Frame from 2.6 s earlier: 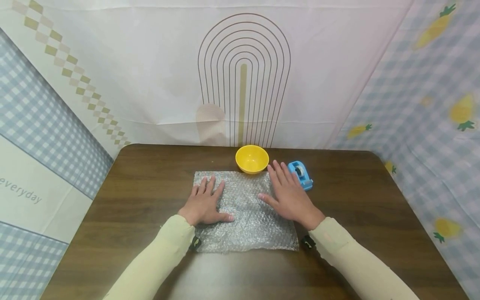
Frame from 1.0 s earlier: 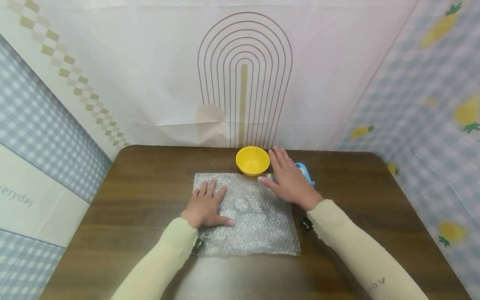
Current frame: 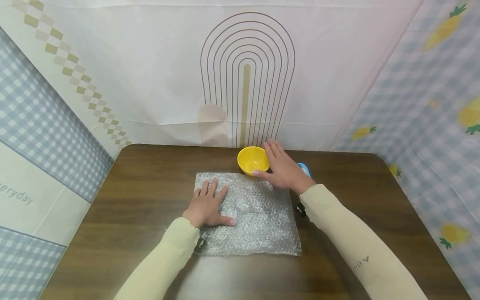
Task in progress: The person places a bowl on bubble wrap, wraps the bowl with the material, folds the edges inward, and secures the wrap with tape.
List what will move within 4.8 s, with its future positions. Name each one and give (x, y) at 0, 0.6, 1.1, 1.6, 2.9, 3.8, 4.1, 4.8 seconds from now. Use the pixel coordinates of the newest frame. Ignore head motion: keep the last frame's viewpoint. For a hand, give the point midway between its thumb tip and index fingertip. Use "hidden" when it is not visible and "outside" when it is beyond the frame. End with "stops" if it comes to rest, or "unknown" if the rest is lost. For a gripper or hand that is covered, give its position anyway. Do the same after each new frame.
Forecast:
yellow bowl: (254, 161) (254, 161) (254, 161) (254, 161) (254, 159) (256, 151) (256, 152) (251, 162)

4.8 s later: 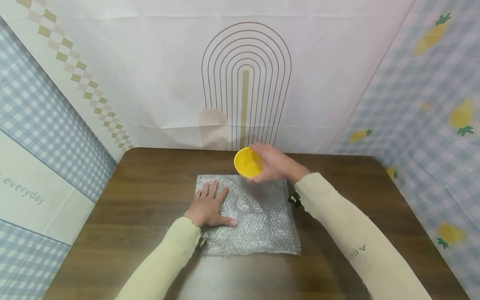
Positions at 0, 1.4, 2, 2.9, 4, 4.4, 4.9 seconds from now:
yellow bowl: (251, 163) (244, 181) (245, 189) (245, 198) stops
right hand: (251, 163) (244, 182) (243, 189) (243, 198) (243, 202) stops

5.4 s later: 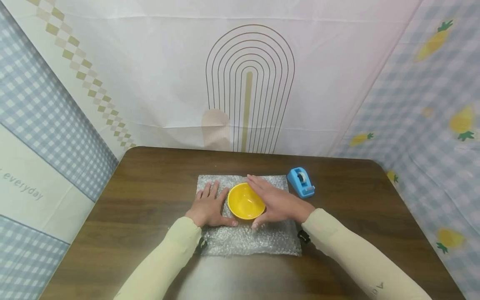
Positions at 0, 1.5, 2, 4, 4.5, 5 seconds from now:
right hand: (250, 202) (270, 212) (274, 215) (285, 231) (285, 226) (281, 218)

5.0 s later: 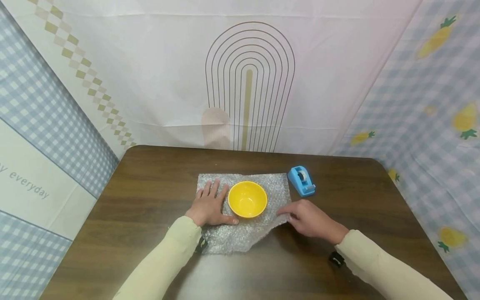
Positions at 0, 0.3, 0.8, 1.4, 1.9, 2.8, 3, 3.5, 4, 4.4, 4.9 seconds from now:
right hand: (281, 217) (277, 213) (273, 207) (269, 203) (267, 199) (262, 193) (262, 192) (265, 190) (270, 189) (273, 189) (275, 190)

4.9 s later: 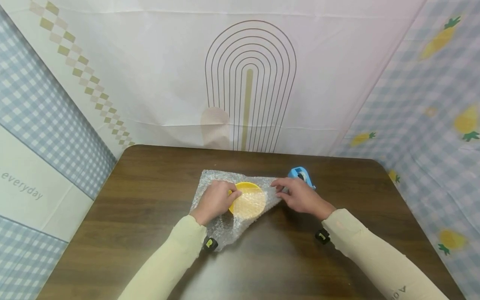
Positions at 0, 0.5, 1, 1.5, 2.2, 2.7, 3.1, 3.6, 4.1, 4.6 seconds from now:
right hand: (275, 191) (277, 191) (278, 190) (278, 186) (276, 172) (276, 172) (275, 173) (277, 175) (277, 181) (274, 175)

